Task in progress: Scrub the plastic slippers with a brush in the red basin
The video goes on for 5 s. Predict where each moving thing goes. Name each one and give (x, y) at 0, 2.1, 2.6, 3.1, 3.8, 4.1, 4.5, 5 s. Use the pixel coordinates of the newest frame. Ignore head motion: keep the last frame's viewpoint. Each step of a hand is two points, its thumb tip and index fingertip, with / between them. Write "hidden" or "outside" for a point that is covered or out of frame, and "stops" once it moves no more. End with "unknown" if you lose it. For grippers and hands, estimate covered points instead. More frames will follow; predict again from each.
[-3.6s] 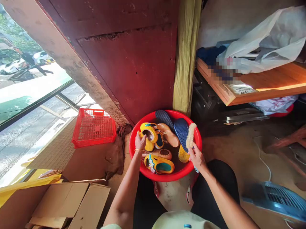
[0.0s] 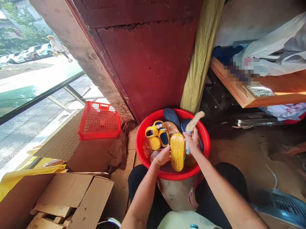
scrub brush with light blue handle: (192, 127) (184, 148) (181, 139) (174, 157) (181, 143) (181, 143) (183, 151) (184, 168)
yellow child's clog with teal insole: (177, 152) (167, 151) (168, 153) (169, 153) (170, 153) (170, 152) stops
left hand: (170, 146)/(177, 146) (162, 140)/(168, 139) (167, 143)/(168, 144) unknown
right hand: (183, 133)/(189, 127) (182, 153)/(181, 146) (179, 147)/(178, 139) (181, 164)/(176, 155) (185, 149)/(180, 142) (183, 152)/(179, 143) (185, 156)/(179, 149) (185, 173)/(177, 163)

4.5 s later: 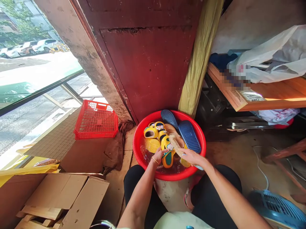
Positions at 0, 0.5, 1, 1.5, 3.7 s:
scrub brush with light blue handle: (181, 151) (181, 168) (183, 165) (195, 154) (167, 150)
yellow child's clog with teal insole: (167, 152) (167, 151) (168, 152) (152, 137) (146, 151)
beige plastic sandal: (147, 156) (147, 156) (147, 156) (147, 156) (168, 162)
left hand: (170, 149)/(169, 145) (164, 143)/(168, 143) (164, 143)/(168, 144) (148, 133)/(148, 132) (164, 166)/(169, 160)
right hand: (182, 156)/(177, 149) (182, 173)/(175, 163) (188, 170)/(178, 162) (189, 160)/(190, 148) (176, 167)/(172, 158)

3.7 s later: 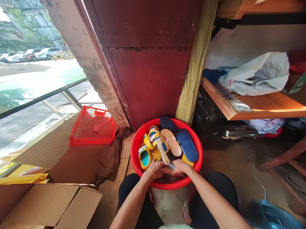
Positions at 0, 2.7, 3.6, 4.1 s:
scrub brush with light blue handle: (165, 158) (179, 134) (178, 142) (178, 155)
beige plastic sandal: (165, 169) hidden (161, 144) (159, 146)
right hand: (174, 176)/(170, 166) (179, 144)/(179, 138) (183, 150)/(182, 143) (182, 161)/(179, 154)

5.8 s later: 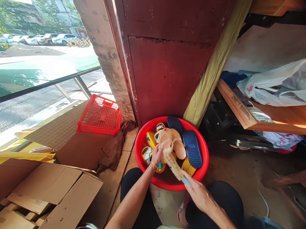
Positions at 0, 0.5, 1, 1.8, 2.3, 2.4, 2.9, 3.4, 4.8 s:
scrub brush with light blue handle: (178, 170) (171, 151) (177, 169) (173, 156) (183, 172) (189, 161) (193, 148) (192, 147) (181, 148)
beige plastic sandal: hidden (166, 148) (165, 149) (165, 149) (158, 142) (156, 141) (154, 142) (154, 144) (152, 139)
blue plastic slide slipper: (192, 148) (192, 148) (192, 148) (192, 148) (192, 148) (192, 148) (192, 148) (192, 148) (168, 140)
right hand: (188, 183)/(181, 170) (172, 155)/(169, 148) (183, 180)/(176, 169) (178, 169)/(174, 159) (193, 185)/(187, 167) (193, 174)/(192, 161) (193, 156)/(195, 153) (187, 157)/(193, 151) (175, 152)/(175, 150)

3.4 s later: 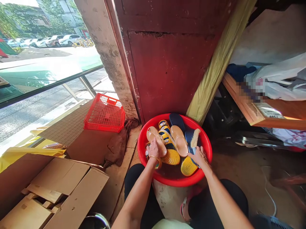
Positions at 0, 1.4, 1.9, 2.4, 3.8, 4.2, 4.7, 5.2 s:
scrub brush with light blue handle: (195, 144) (183, 145) (179, 155) (172, 144) (171, 148) (189, 158) (186, 134) (197, 155)
blue plastic slide slipper: (190, 141) (170, 139) (168, 139) (167, 140) (168, 138) (169, 141) (174, 147) (176, 151)
left hand: (157, 148)/(156, 139) (171, 148)/(168, 143) unknown
right hand: (190, 154)/(196, 148) (178, 149)/(177, 147) (186, 172)/(181, 160) (171, 148)/(171, 141) (173, 158)/(170, 148) (197, 172)/(189, 159) (191, 145)/(188, 136) (205, 171)/(198, 160)

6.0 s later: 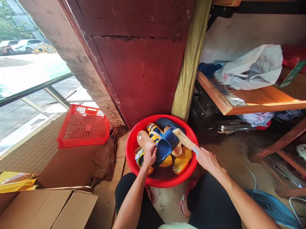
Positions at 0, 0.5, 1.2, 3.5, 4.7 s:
scrub brush with light blue handle: (187, 142) (190, 148) (190, 146) (172, 136) (162, 139)
blue plastic slide slipper: (164, 146) (153, 141) (155, 141) (158, 141) (171, 139)
yellow slide slipper with dinosaur picture: (182, 160) (182, 160) (185, 159) (144, 137) (148, 142)
left hand: (156, 149)/(158, 144) (162, 154)/(164, 149) (179, 165)/(178, 156) (148, 145)/(142, 139) (147, 142)/(152, 141)
right hand: (198, 157)/(192, 146) (191, 155)/(192, 150) (191, 156)/(191, 150) (163, 144)/(166, 141) (167, 149)/(168, 139)

